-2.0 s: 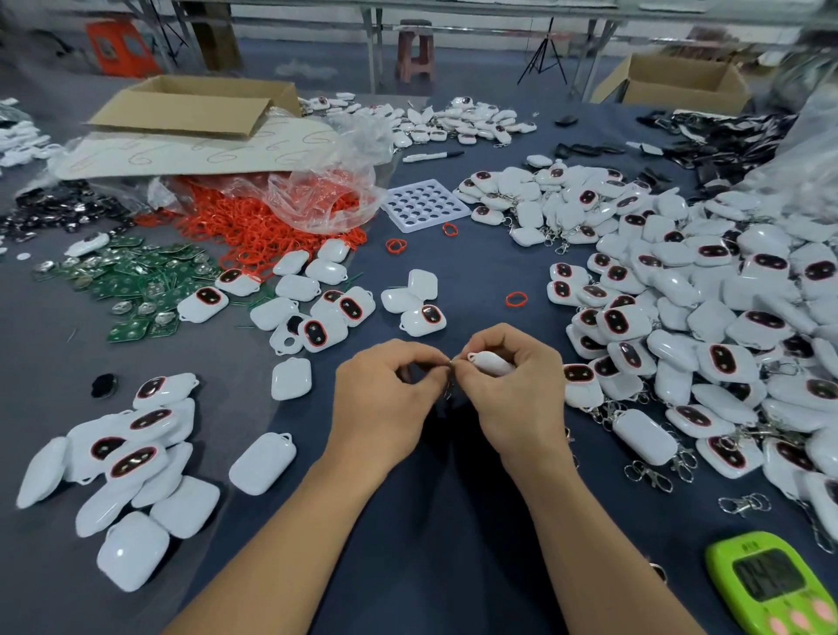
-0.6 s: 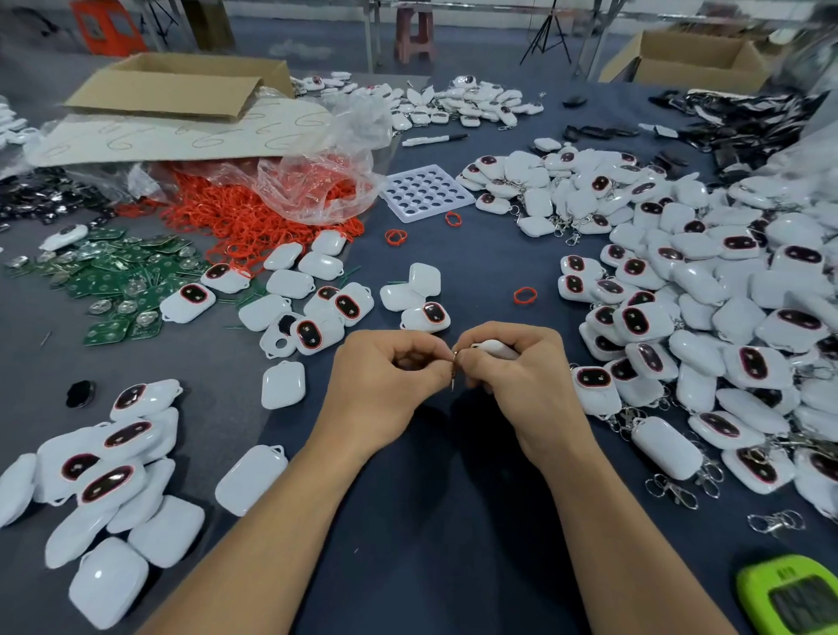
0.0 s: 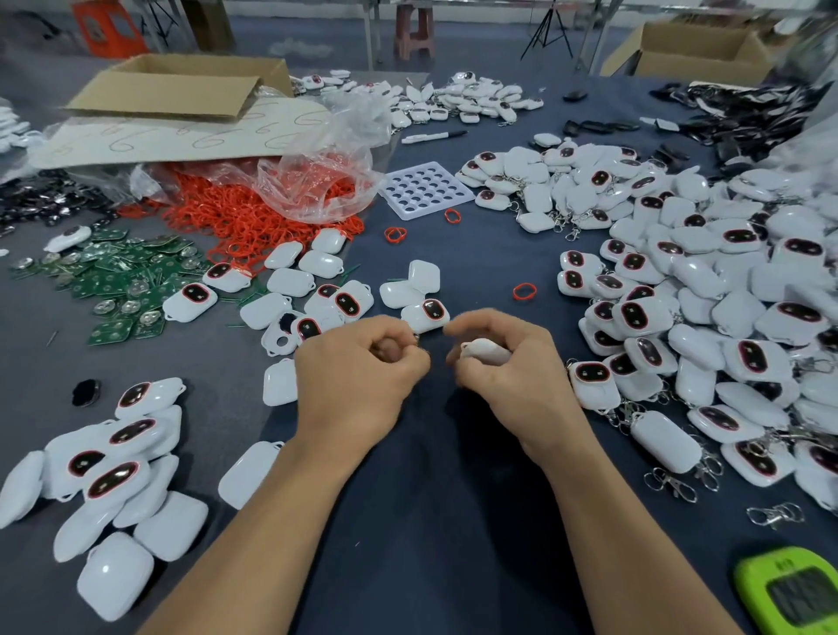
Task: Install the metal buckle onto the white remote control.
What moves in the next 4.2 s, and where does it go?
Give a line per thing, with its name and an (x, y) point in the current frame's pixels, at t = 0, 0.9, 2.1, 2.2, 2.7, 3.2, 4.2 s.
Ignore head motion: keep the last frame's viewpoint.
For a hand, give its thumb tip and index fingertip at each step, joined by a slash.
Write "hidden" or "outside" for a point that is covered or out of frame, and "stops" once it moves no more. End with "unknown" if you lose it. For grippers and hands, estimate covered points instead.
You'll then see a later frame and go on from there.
white remote control: (486, 351) (462, 359) (485, 351) (483, 356) (485, 338) (482, 351) (484, 341)
metal buckle: (439, 370) (421, 377) (454, 368) (453, 371) (461, 337) (461, 369) hidden
left hand: (415, 354)/(419, 336) (440, 384)/(449, 374) (461, 353)/(459, 357) (458, 362)/(455, 364) (473, 348)/(486, 359) (461, 362)/(448, 393) (461, 346)/(472, 361)
right hand: (463, 368)/(448, 339) (463, 350)/(458, 341) (480, 346)/(485, 331) (483, 345)/(485, 333) (487, 333)/(481, 322) stops

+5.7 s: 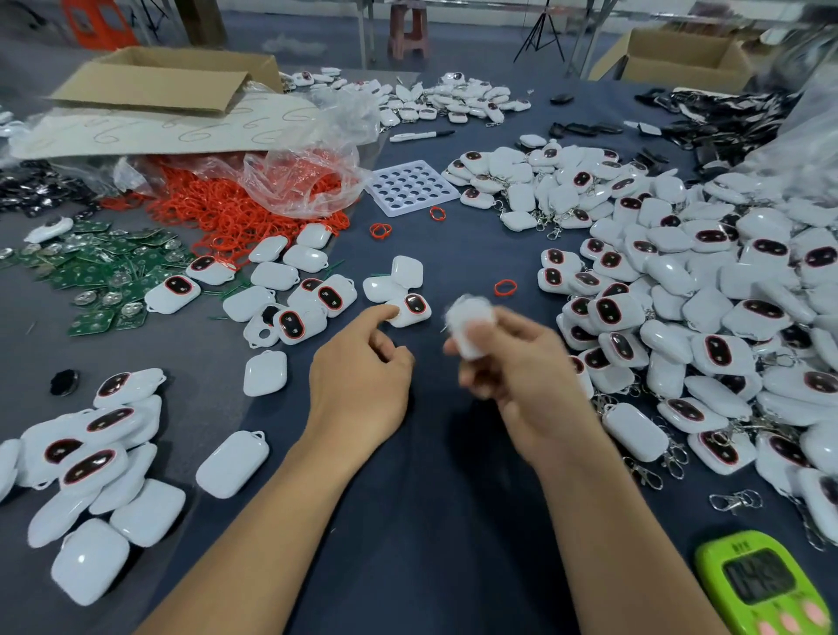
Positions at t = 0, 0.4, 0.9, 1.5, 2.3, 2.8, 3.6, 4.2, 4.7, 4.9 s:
white remote control: (410, 309) (413, 310) (437, 329) (635, 391) (531, 415) (478, 317) (441, 368) (466, 362) (470, 358) (486, 352)
white remote control: (581, 377) (581, 377) (581, 377) (581, 377) (523, 367) hidden hidden (451, 330) stops
metal buckle: hidden hidden hidden hidden hidden (416, 360) (415, 346) (434, 356) (423, 356) (432, 355)
left hand: (398, 348)/(406, 309) (412, 347)/(407, 299) (423, 314)/(432, 334) (606, 518)/(602, 420) (486, 394)/(510, 402) (409, 349)/(416, 325) (403, 365)/(423, 305) (424, 352)/(434, 338) (414, 350)/(427, 330) (418, 354)/(437, 341)
right hand: (459, 332)/(454, 322) (461, 353)/(456, 321) (439, 355)/(438, 304) (610, 388)/(623, 381) (518, 402)/(527, 411) (472, 314)/(469, 311) (402, 370)/(423, 359) (428, 364)/(429, 352) (430, 362)/(430, 349) (448, 351)/(446, 343)

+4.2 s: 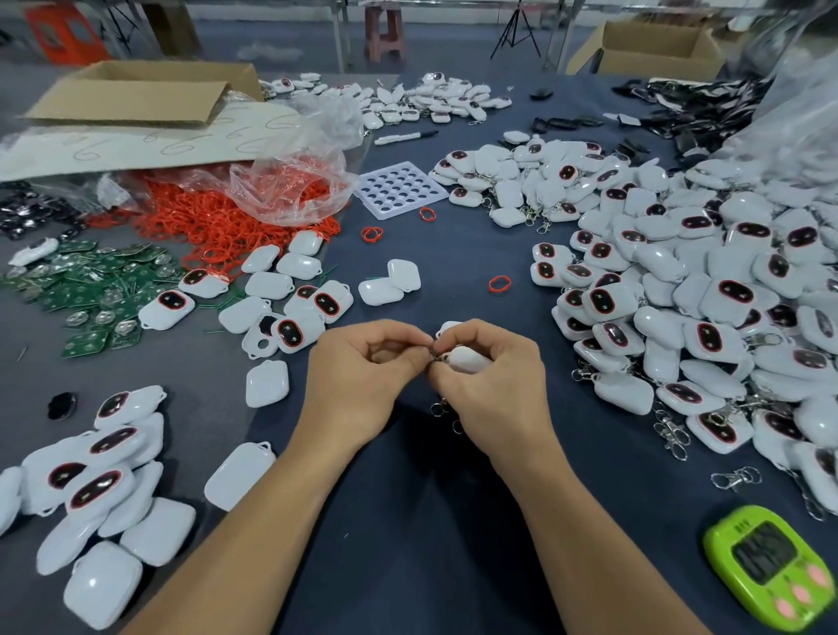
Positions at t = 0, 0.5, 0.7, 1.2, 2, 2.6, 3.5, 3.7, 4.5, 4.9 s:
white remote control: (467, 360) (472, 356) (486, 349) (491, 346) (485, 345) (485, 349) (477, 355) (484, 345) (479, 342) (455, 350)
metal buckle: (435, 356) (424, 356) (433, 355) (442, 353) (438, 358) (440, 360) (437, 363) (425, 361) (404, 367) (408, 369)
left hand: (424, 353)/(434, 338) (415, 351)/(427, 331) (418, 355)/(437, 341) (437, 365)/(454, 344) (433, 354)/(446, 336) (434, 353)/(446, 341) (430, 376)/(439, 374) (402, 351)/(409, 345) (412, 377)/(415, 371) (413, 383)/(421, 380)
right hand: (429, 365)/(430, 353) (431, 362)/(431, 350) (448, 350)/(446, 342) (445, 353)/(447, 345) (440, 350)/(444, 341) (449, 351)/(442, 348) (444, 365)/(434, 365) (452, 348)/(443, 342) (464, 347)/(465, 335) (454, 358)/(455, 337)

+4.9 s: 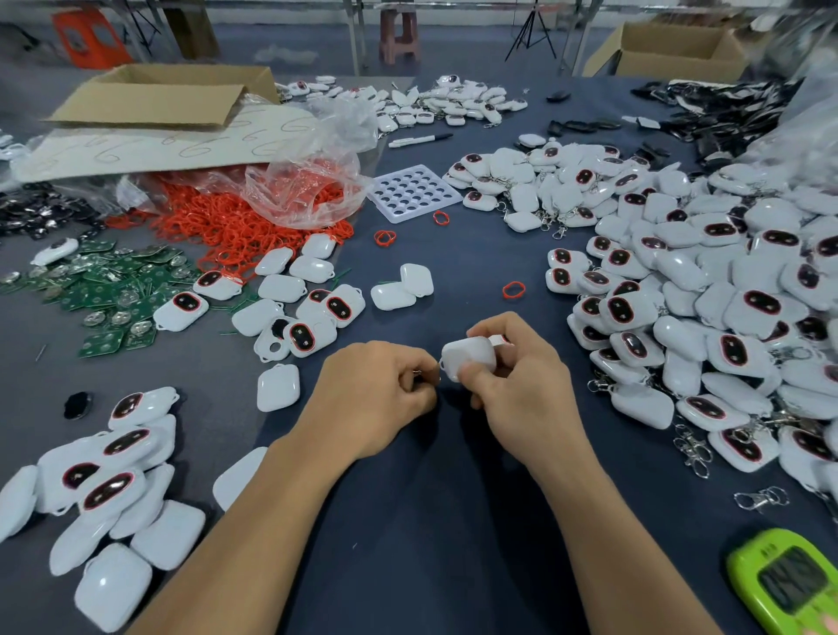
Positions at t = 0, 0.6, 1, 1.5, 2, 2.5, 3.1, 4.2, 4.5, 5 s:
metal buckle: (419, 376) (422, 378) (427, 373) (433, 366) (443, 373) (440, 365) (436, 360) (438, 365) (438, 366) hidden
left hand: (424, 390)/(432, 387) (426, 391)/(436, 390) (429, 389)/(437, 386) (437, 379)/(439, 372) (449, 350)/(443, 363) (435, 371)/(434, 370) (435, 352)/(443, 368) (425, 371)/(427, 391) (443, 364)/(430, 393) (441, 368)/(433, 394)
right hand: (467, 365)/(468, 344) (463, 366)/(464, 349) (468, 376)/(462, 356) (466, 381)/(466, 358) (466, 366)/(463, 344) (466, 368)/(466, 342) (465, 354)/(468, 330) (449, 359)/(450, 345) (469, 353)/(463, 336) (458, 354)/(458, 338)

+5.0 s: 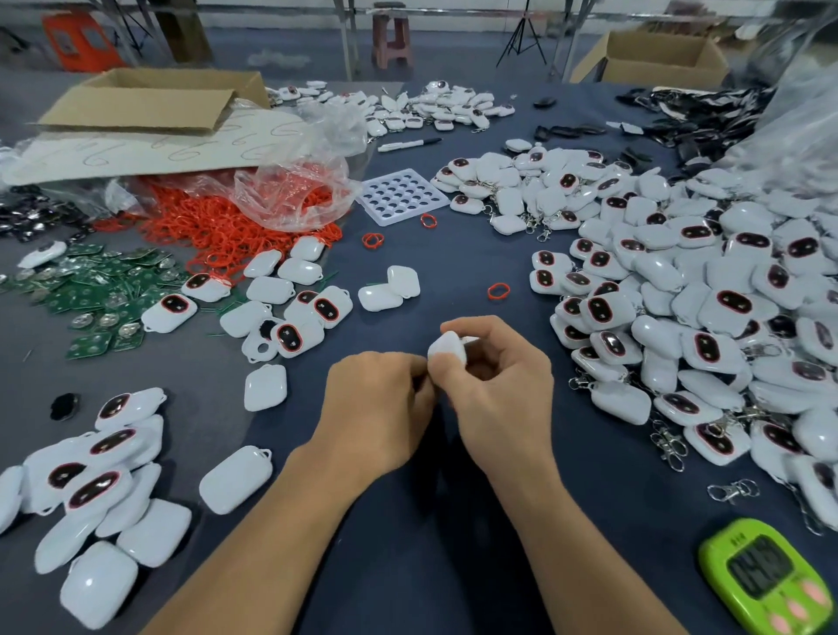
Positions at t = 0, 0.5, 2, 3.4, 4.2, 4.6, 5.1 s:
white remote control: (446, 351) (592, 276) hidden hidden hidden hidden hidden
white remote control: (330, 306) (330, 306) (394, 336) (466, 363) (473, 372) (474, 370) (481, 367)
white remote control: (297, 336) (297, 336) (303, 344) (311, 348) stops
metal buckle: hidden (484, 378) hidden (431, 364) (433, 367) (430, 362) (430, 350)
left hand: (426, 367)/(419, 393) (414, 361)/(419, 337) (374, 316)/(393, 313) (424, 356)/(438, 338) (424, 361)/(433, 350) (421, 364)/(432, 353) (423, 346)/(426, 328)
right hand: (442, 353)/(441, 337) (560, 297)/(546, 263) (424, 385)/(424, 389) (432, 375)/(422, 357) (435, 369)/(428, 368) (428, 367)/(425, 367) (431, 357)/(428, 361)

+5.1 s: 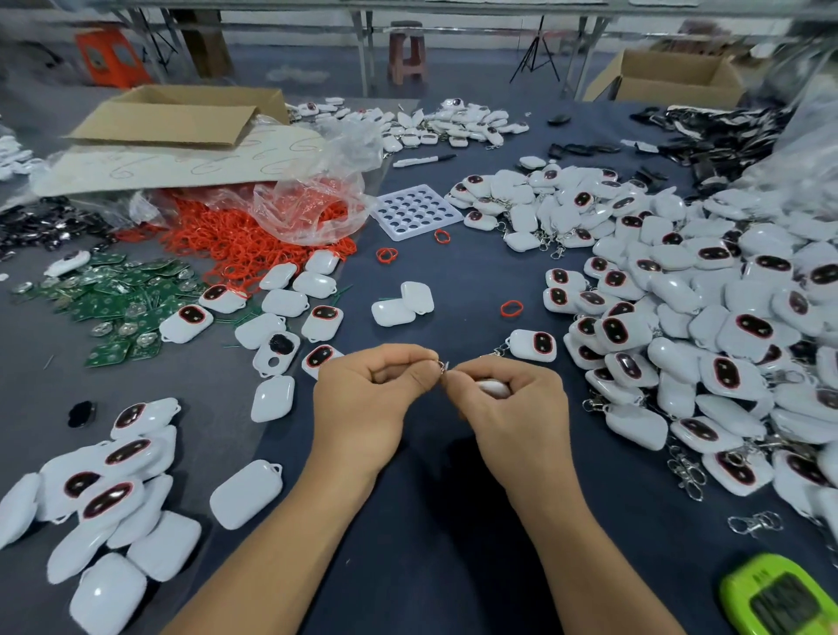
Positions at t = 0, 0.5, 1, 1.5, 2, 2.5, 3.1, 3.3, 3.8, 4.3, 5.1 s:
white remote control: (494, 388) (498, 384) (491, 387) (487, 393) (485, 394) (481, 398) (500, 369) (495, 370) (466, 377) (462, 390) (461, 404)
metal buckle: (443, 368) (454, 379) (449, 384) (452, 398) (450, 401) (447, 403) hidden hidden hidden hidden (432, 392)
left hand: (435, 364)/(439, 346) (448, 379)/(464, 370) (444, 389)/(457, 375) (446, 409)/(456, 403) (449, 416)/(457, 409) (444, 419)/(452, 412) (405, 389)/(394, 387) (433, 414)/(429, 406) (430, 419)/(433, 414) (431, 421)/(445, 404) (435, 419)/(444, 414)
right hand: (443, 375)/(440, 380) (456, 381)/(451, 379) (455, 383)/(447, 386) (464, 397)/(442, 385) (463, 402)/(442, 405) (459, 406)/(440, 402) (488, 389)/(458, 353) (481, 383)/(447, 349) (468, 373)/(468, 361) (460, 383)/(452, 381) (456, 395)/(449, 398)

